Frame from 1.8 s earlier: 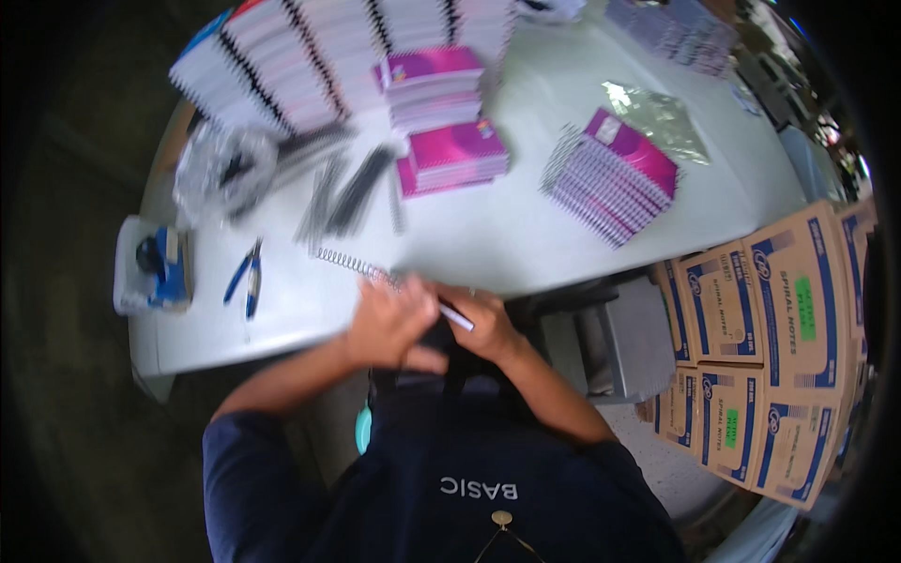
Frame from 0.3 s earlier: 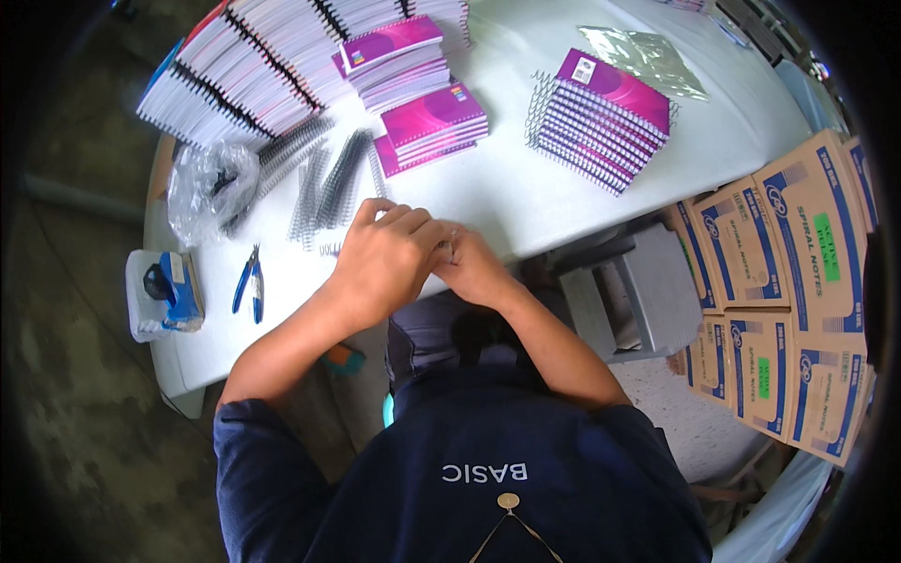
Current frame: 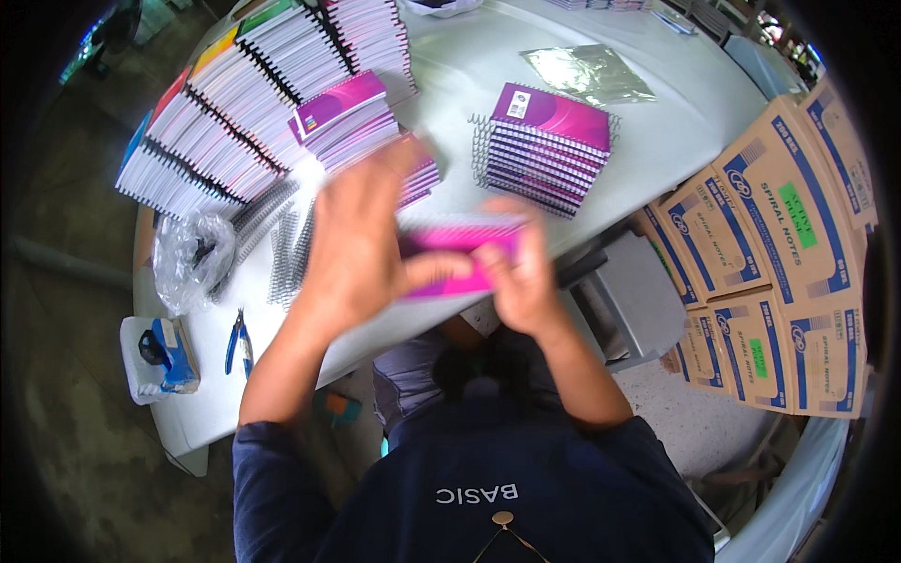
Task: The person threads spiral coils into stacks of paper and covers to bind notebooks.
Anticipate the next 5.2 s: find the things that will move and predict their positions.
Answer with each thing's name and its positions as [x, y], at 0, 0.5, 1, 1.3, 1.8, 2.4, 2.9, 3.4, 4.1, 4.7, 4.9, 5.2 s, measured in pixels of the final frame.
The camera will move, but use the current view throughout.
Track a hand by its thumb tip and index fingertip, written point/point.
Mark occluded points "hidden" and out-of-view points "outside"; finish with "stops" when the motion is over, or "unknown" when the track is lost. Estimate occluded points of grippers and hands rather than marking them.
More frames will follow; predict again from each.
magenta notebook: [453, 259] [564, 110] [555, 110] stops
magenta notebook: [420, 172] [420, 172] [420, 172] [381, 172] [412, 266] [407, 257] [407, 260] [411, 265] [385, 320] [379, 330] [368, 351] [374, 346]
black spiral coil: [450, 222] [571, 89] [568, 92] [568, 92] hidden hidden hidden hidden hidden hidden hidden hidden
black spiral coil: [343, 234] [343, 234] [343, 234] [343, 234] [343, 234] [350, 239] [352, 239] [350, 242] [330, 298] [331, 310] [318, 334] [317, 333]
left hand: [453, 248]/[398, 159] [569, 118]/[563, 94] [474, 96]/[461, 99] [396, 207]/[387, 181] [383, 265]/[391, 231] [340, 236]/[354, 238] [357, 237]/[359, 253] [370, 259]/[363, 236] [414, 382]/[365, 322] [418, 382]/[372, 317] [406, 350]/[331, 291] [410, 352]/[336, 286]
right hand: [485, 246]/[494, 208] [632, 135]/[630, 121] [600, 144]/[609, 140] [498, 245]/[511, 213] [445, 261]/[437, 241] [442, 254]/[429, 232] [438, 256]/[425, 238] [436, 266]/[425, 249] [410, 319]/[389, 304] [406, 328]/[382, 312] [396, 342]/[370, 325] [393, 338]/[369, 320]

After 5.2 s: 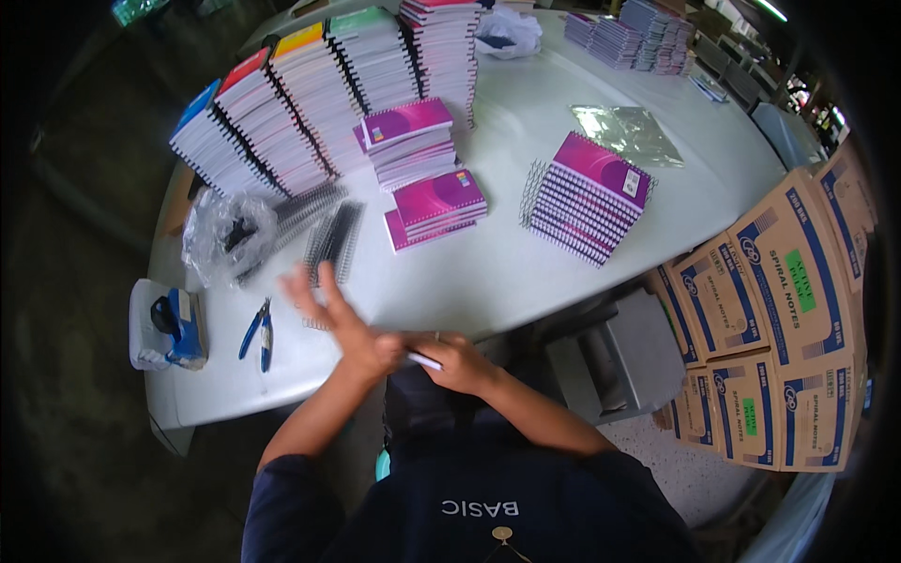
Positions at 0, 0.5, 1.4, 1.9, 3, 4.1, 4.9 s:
magenta notebook: [411, 355] [395, 316] [395, 310] [425, 312] [603, 168] stops
magenta notebook: [438, 196] [438, 196] [438, 196] [438, 196] [446, 196] [458, 280] [464, 271]
black spiral coil: [358, 332] [378, 305] [390, 306] [407, 296] [608, 147] hidden hidden
black spiral coil: hidden hidden hidden hidden hidden [308, 255] [400, 258]
left hand: [441, 366]/[386, 291] [456, 381]/[433, 321] [430, 322]/[433, 301] [459, 302]/[453, 275] [476, 193]/[464, 167] [340, 242]/[323, 237] [404, 258]/[400, 269]
right hand: [422, 353]/[404, 331] [420, 326]/[407, 304] [410, 317]/[406, 310] [436, 310]/[434, 292] [634, 248]/[664, 228] [471, 286]/[459, 266] [475, 277]/[465, 256]

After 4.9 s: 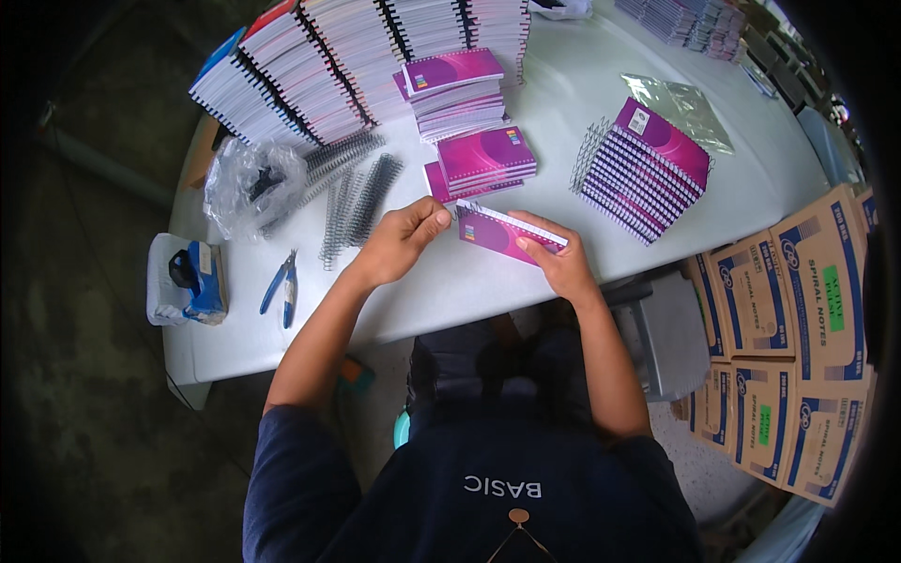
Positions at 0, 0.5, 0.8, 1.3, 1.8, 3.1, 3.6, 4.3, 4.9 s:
magenta notebook: [507, 232] [508, 232] [508, 231] [505, 235] [488, 262] [472, 305] [465, 294] [450, 264] [682, 155]
black spiral coil: [439, 213] [434, 213] [437, 213] [428, 209] [404, 225] [407, 264] [430, 275] [442, 253] [718, 126]
left hand: [444, 213]/[438, 225] [429, 207]/[422, 239] [437, 200]/[428, 235] [452, 227]/[455, 204] [473, 280]/[451, 209] [484, 393]/[476, 312] [509, 338]/[485, 264] [494, 280]/[502, 266] [634, 158]/[599, 79]

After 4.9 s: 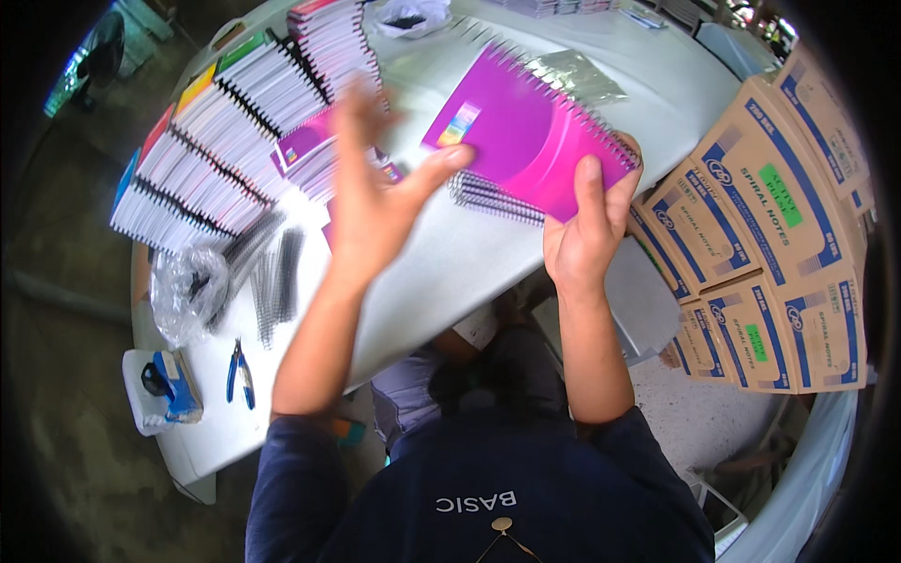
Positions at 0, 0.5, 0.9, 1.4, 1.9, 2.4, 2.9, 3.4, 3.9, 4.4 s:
magenta notebook: [528, 134] [534, 114] [527, 117] stops
magenta notebook: [372, 197] [372, 197] [372, 197] [410, 244] [430, 270] [424, 266] [425, 265] [420, 271] [409, 284] [390, 338]
black spiral coil: hidden hidden hidden hidden hidden [267, 285] [340, 277] [331, 275] [326, 279] [304, 333]
left hand: [468, 163]/[416, 101] [521, 117]/[500, 99] [405, 152]/[392, 137] [349, 268]/[344, 245] [339, 279]/[334, 259] [282, 255]/[278, 259] [340, 269]/[349, 299] [345, 269]/[343, 272] [356, 296]/[353, 267] [389, 364]/[316, 307]
right hand: [563, 163]/[571, 135] [586, 132]/[585, 120] [602, 184]/[609, 169] [406, 276]/[403, 245] [428, 273]/[418, 258] [426, 268]/[414, 251] [426, 271]/[419, 254] [424, 278]/[417, 263] [417, 291]/[404, 273] [404, 337]/[384, 324]

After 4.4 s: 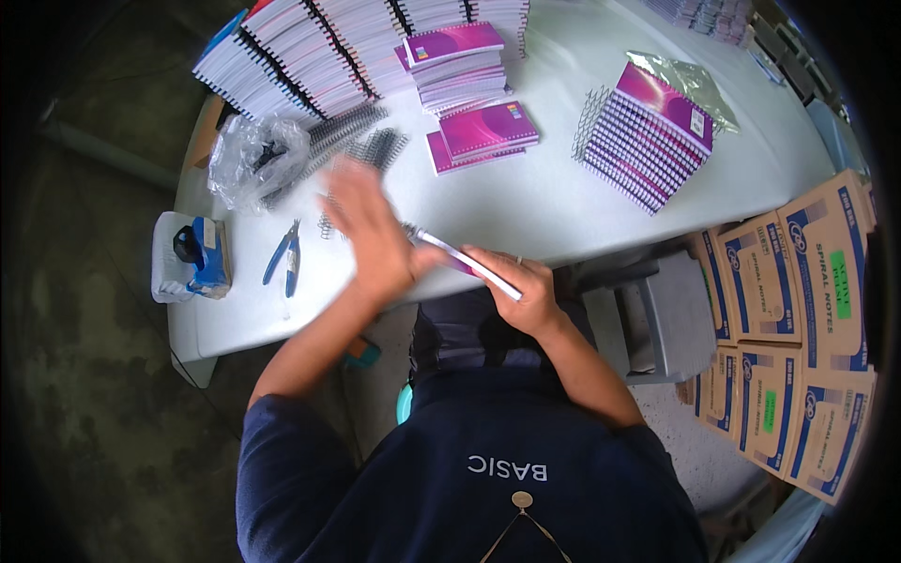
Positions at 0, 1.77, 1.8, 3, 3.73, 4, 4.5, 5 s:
magenta notebook: [467, 263] [450, 245] [451, 244] [679, 100] [664, 100] stops
magenta notebook: [487, 128] [487, 128] [487, 128] [487, 128] [487, 128] [477, 131] [487, 105] [493, 134]
black spiral coil: [383, 228] [434, 230] [435, 230] [681, 82] [680, 86] hidden hidden hidden
left hand: [457, 289]/[404, 206] [500, 280]/[498, 233] [498, 273]/[502, 229] [647, 109]/[650, 85] [535, 95]/[526, 69] [466, 160]/[466, 150] [466, 139]/[467, 115] [499, 171]/[489, 144]
right hand: [489, 265]/[477, 243] [475, 263]/[465, 245] [475, 261]/[466, 245] [701, 148]/[708, 119] [718, 198]/[732, 185] [547, 221]/[570, 180] [513, 223]/[542, 170] [506, 145]/[516, 143]

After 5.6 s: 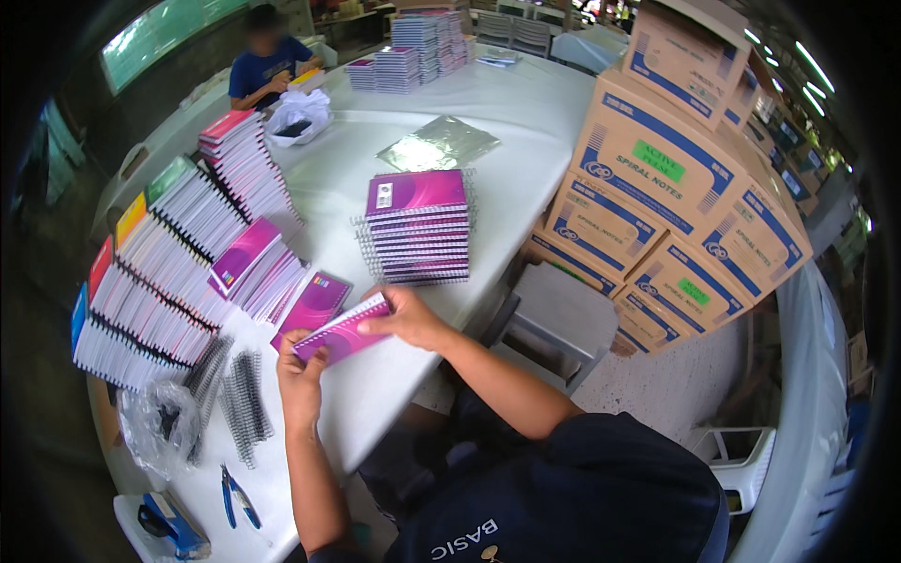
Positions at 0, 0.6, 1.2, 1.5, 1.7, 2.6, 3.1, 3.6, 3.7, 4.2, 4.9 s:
magenta notebook: [343, 331] [351, 359] [358, 352] [356, 351] [359, 349] [359, 354] [363, 407] [368, 447] [365, 448] [369, 454] [356, 438]
black spiral coil: hidden hidden [226, 402] [249, 380] [306, 372] [294, 372] [288, 428] [300, 466] [301, 456] [302, 470] [298, 448]
left hand: [326, 353]/[315, 338] [308, 381]/[293, 363] [233, 397]/[225, 403] [257, 389]/[253, 376] [301, 373]/[304, 377] [317, 373]/[309, 359] [389, 435]/[325, 398] [371, 461]/[295, 447] [377, 461]/[303, 440] [390, 480]/[302, 451] [396, 437]/[317, 409]
right hand: [358, 335]/[357, 319] [365, 359]/[348, 347] [372, 350]/[353, 341] [371, 349]/[353, 338] [373, 347]/[355, 336] [373, 350]/[358, 343] [377, 400]/[361, 391] [375, 438]/[355, 436] [374, 437]/[356, 435] [372, 436]/[347, 438] [359, 437]/[333, 425]

